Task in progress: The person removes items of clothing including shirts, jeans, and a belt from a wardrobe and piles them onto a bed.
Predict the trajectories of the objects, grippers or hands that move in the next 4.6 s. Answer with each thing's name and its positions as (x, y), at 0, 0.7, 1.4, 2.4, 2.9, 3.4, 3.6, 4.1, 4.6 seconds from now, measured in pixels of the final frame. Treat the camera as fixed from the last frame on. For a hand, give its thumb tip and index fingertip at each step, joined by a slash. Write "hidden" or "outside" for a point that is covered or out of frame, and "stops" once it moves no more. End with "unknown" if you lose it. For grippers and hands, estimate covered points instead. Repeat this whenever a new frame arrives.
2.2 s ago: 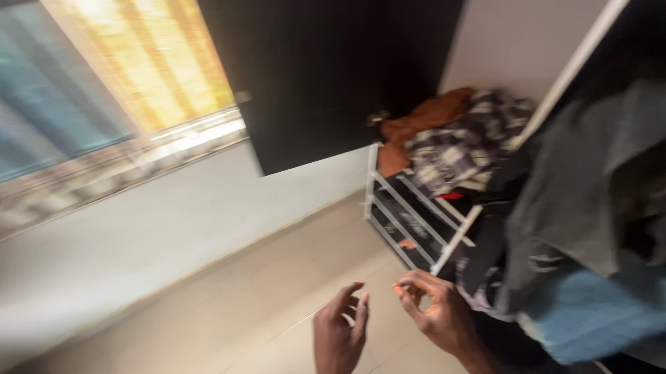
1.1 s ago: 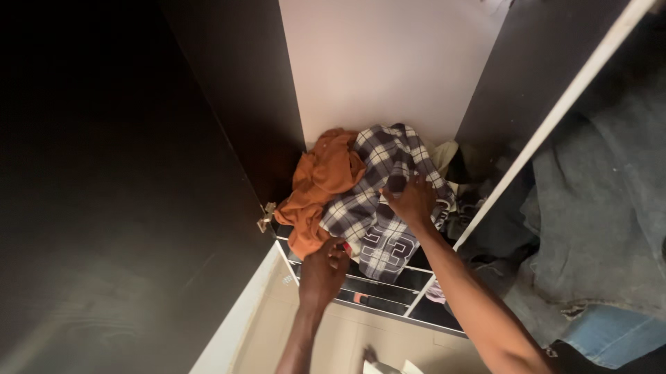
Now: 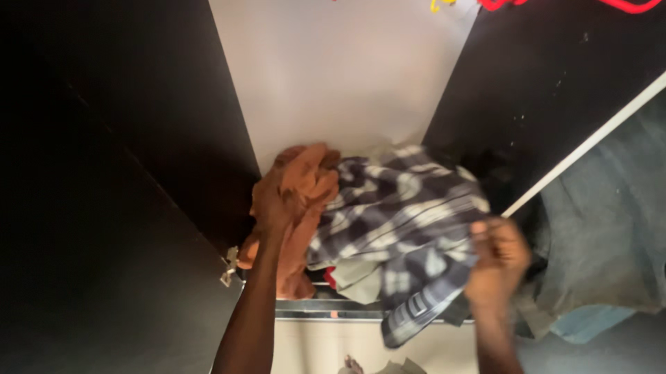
rust orange shirt: (300, 208) (353, 367) hidden hidden hidden hidden hidden hidden hidden
plaid shirt: (406, 223) outside hidden hidden hidden hidden hidden hidden hidden
left hand: (290, 190)/(282, 181) (295, 273)/(286, 267) unknown
right hand: (475, 223)/(479, 232) outside unknown

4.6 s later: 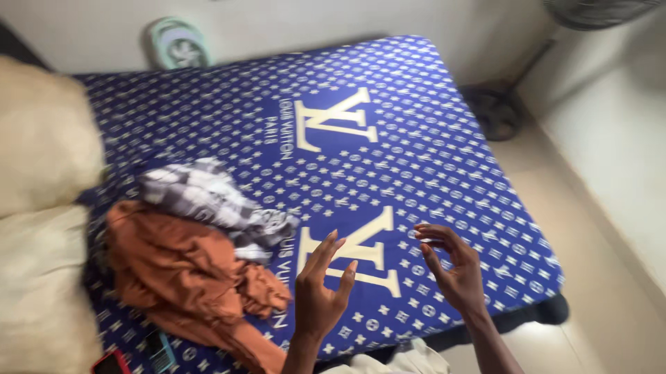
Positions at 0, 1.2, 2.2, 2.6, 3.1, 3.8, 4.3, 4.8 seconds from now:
left hand: (352, 265)/(341, 243) outside outside outside unknown
right hand: (421, 248)/(419, 235) outside outside unknown

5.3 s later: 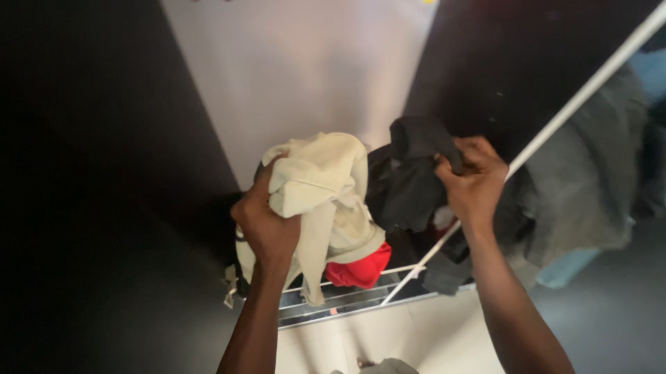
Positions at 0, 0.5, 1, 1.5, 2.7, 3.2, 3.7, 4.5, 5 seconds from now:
beige printed sweatshirt: (323, 203) (370, 246) (493, 249) outside hidden hidden hidden hidden hidden
black graphic shirt: (411, 177) (492, 212) outside outside hidden hidden hidden hidden hidden
left hand: (301, 181)/(282, 151) (348, 212)/(329, 172) (453, 209)/(433, 200) (641, 306)/(621, 279) unknown
right hand: (441, 158)/(449, 147) (531, 201)/(542, 184) outside unknown

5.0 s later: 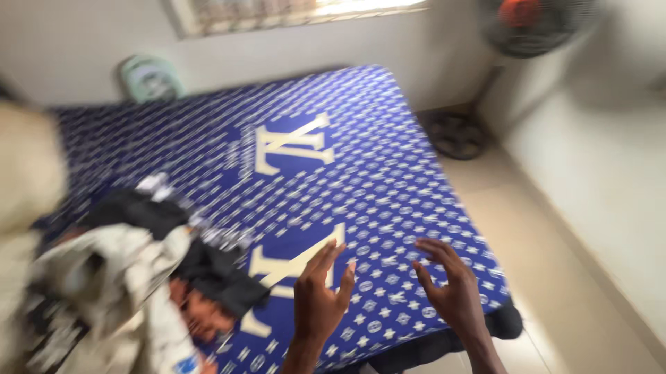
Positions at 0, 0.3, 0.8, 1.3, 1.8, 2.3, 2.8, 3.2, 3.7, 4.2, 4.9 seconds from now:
left hand: (350, 265)/(342, 247) (480, 273)/(471, 253) outside outside outside unknown
right hand: (413, 267)/(417, 246) (551, 299)/(555, 279) outside outside outside unknown

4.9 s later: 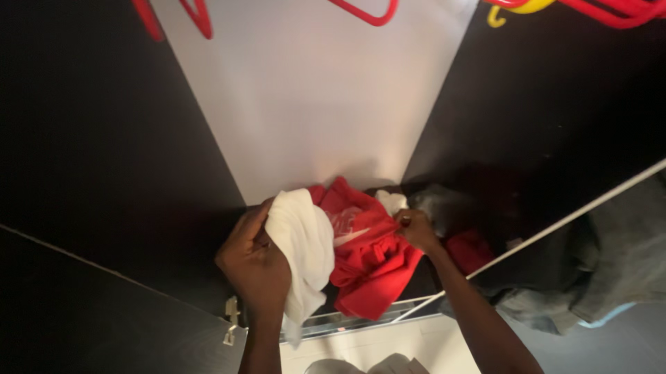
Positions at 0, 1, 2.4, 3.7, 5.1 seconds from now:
white garment: (302, 249) outside outside hidden hidden
red sweatshirt: (366, 249) outside outside hidden hidden
left hand: (279, 218)/(274, 195) (571, 372)/(588, 344) unknown
right hand: (398, 233)/(397, 226) outside unknown

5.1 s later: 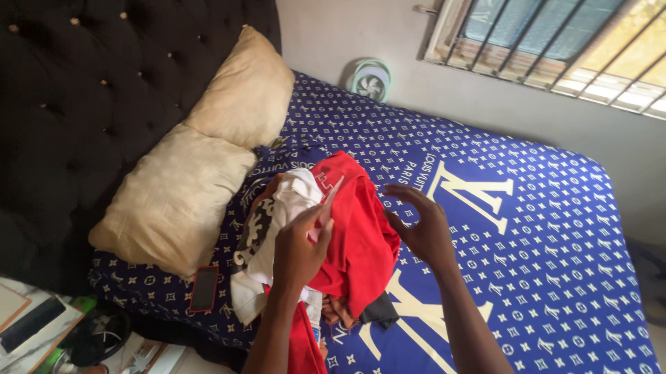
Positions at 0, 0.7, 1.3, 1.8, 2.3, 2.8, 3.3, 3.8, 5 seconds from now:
left hand: (329, 221)/(323, 205) (557, 368)/(544, 322) outside outside unknown
right hand: (384, 214)/(384, 190) outside/(624, 357) outside unknown

